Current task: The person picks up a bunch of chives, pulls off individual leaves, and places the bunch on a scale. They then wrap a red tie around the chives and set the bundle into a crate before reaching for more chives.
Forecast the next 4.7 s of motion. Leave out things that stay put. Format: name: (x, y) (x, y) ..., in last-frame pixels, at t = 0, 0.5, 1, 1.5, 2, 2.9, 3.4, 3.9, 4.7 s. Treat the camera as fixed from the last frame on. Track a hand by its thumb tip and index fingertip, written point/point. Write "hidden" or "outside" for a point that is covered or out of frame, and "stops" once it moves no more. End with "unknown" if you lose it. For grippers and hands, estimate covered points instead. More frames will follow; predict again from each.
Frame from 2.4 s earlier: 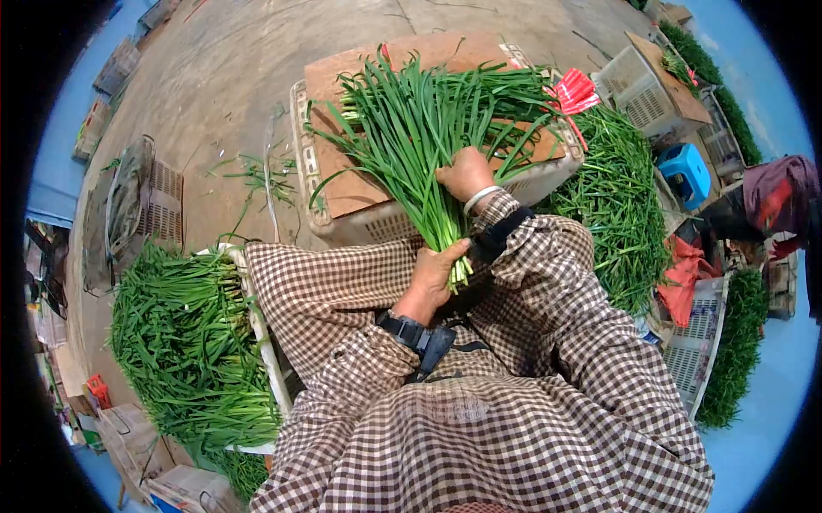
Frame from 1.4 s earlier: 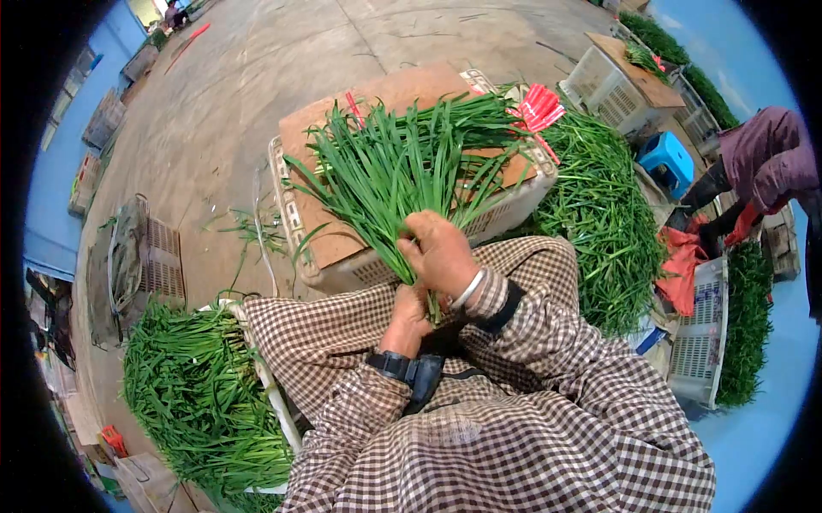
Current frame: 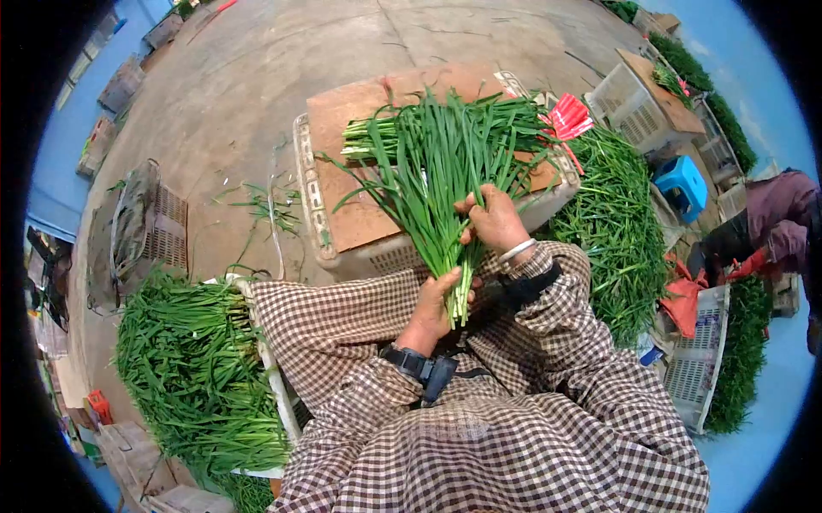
left hand: (457, 267)/(465, 266) (471, 276)/(468, 270) (467, 270)/(466, 267) (470, 275)/(466, 268) (474, 277)/(466, 270) (475, 275)/(465, 267) (468, 270)/(461, 266) (444, 267)/(454, 267) (464, 264)/(459, 268)
right hand: (472, 205)/(470, 201) (490, 184)/(490, 178) (477, 195)/(475, 192) (471, 188)/(469, 187) (456, 173)/(469, 179) (455, 191)/(458, 191) (457, 223)/(459, 219) (453, 277)/(454, 268) (455, 243)/(453, 233)

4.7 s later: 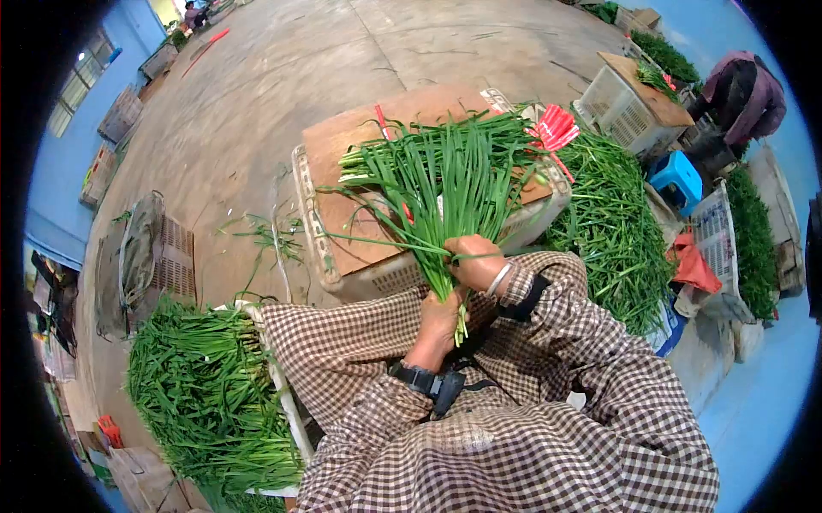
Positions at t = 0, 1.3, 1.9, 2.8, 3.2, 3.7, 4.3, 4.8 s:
bunch of green chives: (443, 218) (447, 222) (444, 234) (364, 294) (424, 262) (452, 211) (418, 250) (474, 327)
left hand: (461, 280)/(458, 284) (453, 279)/(457, 284) (460, 302)/(472, 300) (417, 345)/(431, 331) (462, 337)/(471, 330) (480, 335)/(475, 296) (459, 156)/(439, 94) (455, 351)/(493, 329)
right hand: (451, 260)/(449, 252) (526, 180)/(523, 175) (509, 186)/(491, 178) outside (462, 269)/(421, 277) (450, 272)/(432, 246) (445, 218)/(435, 198) (466, 282)/(458, 271)

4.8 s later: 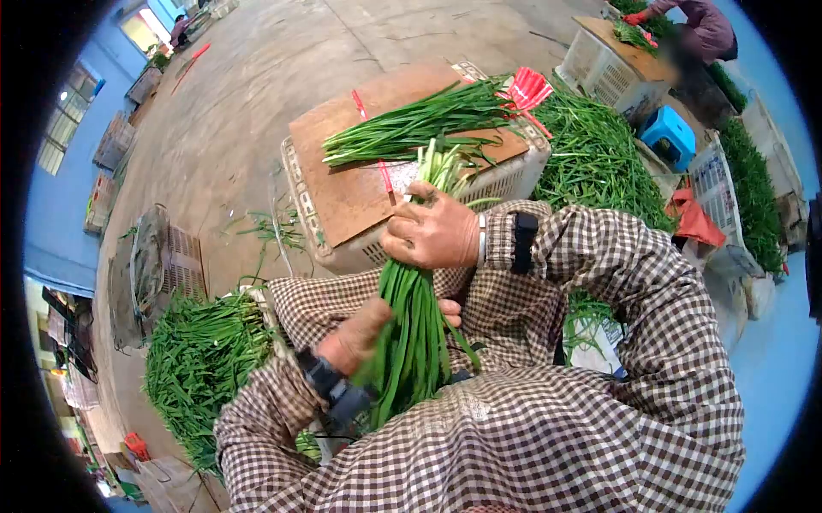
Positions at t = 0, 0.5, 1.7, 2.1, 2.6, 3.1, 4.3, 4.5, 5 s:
bunch of green chives: (414, 282) (406, 268) (446, 281) (427, 308) (572, 123) (554, 141) (514, 223) (495, 229) (400, 75)
left hand: (385, 299)/(440, 285) (426, 316)/(436, 288) (448, 303)/(454, 292) (444, 319)/(442, 311) (119, 201)/(127, 150) (482, 238)/(452, 156) (452, 289)/(452, 276) (438, 293)/(430, 289) (350, 163)/(351, 173)
right hand: (405, 244)/(394, 234) (482, 189)/(476, 129) (533, 248)/(527, 185) (437, 276)/(425, 262) (555, 108)/(544, 104) (515, 149)/(506, 135) (457, 263)/(429, 219) (457, 248)/(437, 220) (407, 79)/(394, 69)

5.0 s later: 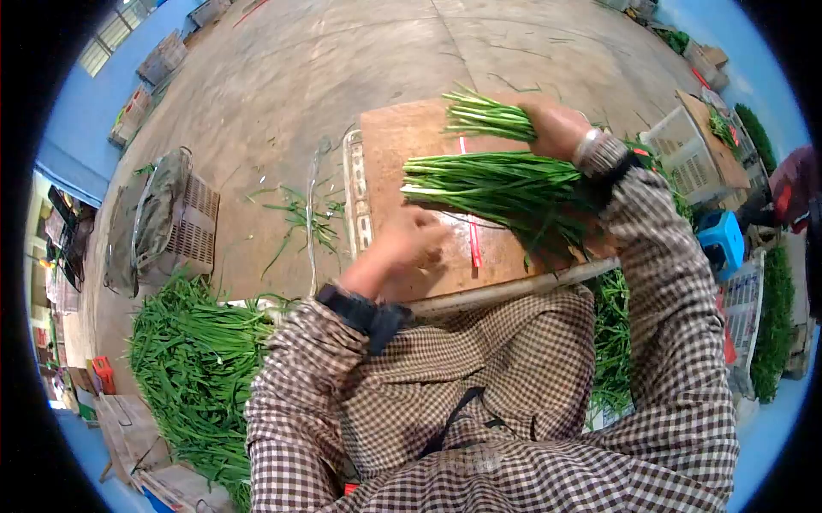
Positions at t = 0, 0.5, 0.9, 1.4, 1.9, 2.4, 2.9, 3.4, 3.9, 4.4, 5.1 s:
bunch of green chives: (527, 126) (474, 161) (476, 176) (486, 205) stops
handful of green chives: hidden hidden (256, 458) (256, 458) (256, 458) (256, 458) (256, 458) (245, 457) (251, 467) (258, 476) (255, 487)
left hand: (447, 217)/(442, 226) (464, 195)/(471, 207) (465, 201)/(467, 206) (390, 286)/(390, 287) (261, 505)/(265, 501) (256, 494)/(265, 492) (256, 501)/(255, 489) (264, 499)/(269, 492) (257, 485)/(261, 473) (265, 499)/(265, 490) (254, 508)/(258, 494)
right hand: (537, 138)/(523, 117) (484, 163)/(460, 149) (460, 167)/(444, 135) (477, 130)/(466, 101) (261, 478)/(264, 467) (291, 494)/(273, 462) (287, 474)/(266, 453) (259, 470)/(259, 449) (263, 486)/(248, 451) (245, 484)/(226, 480) (254, 481)/(237, 475)

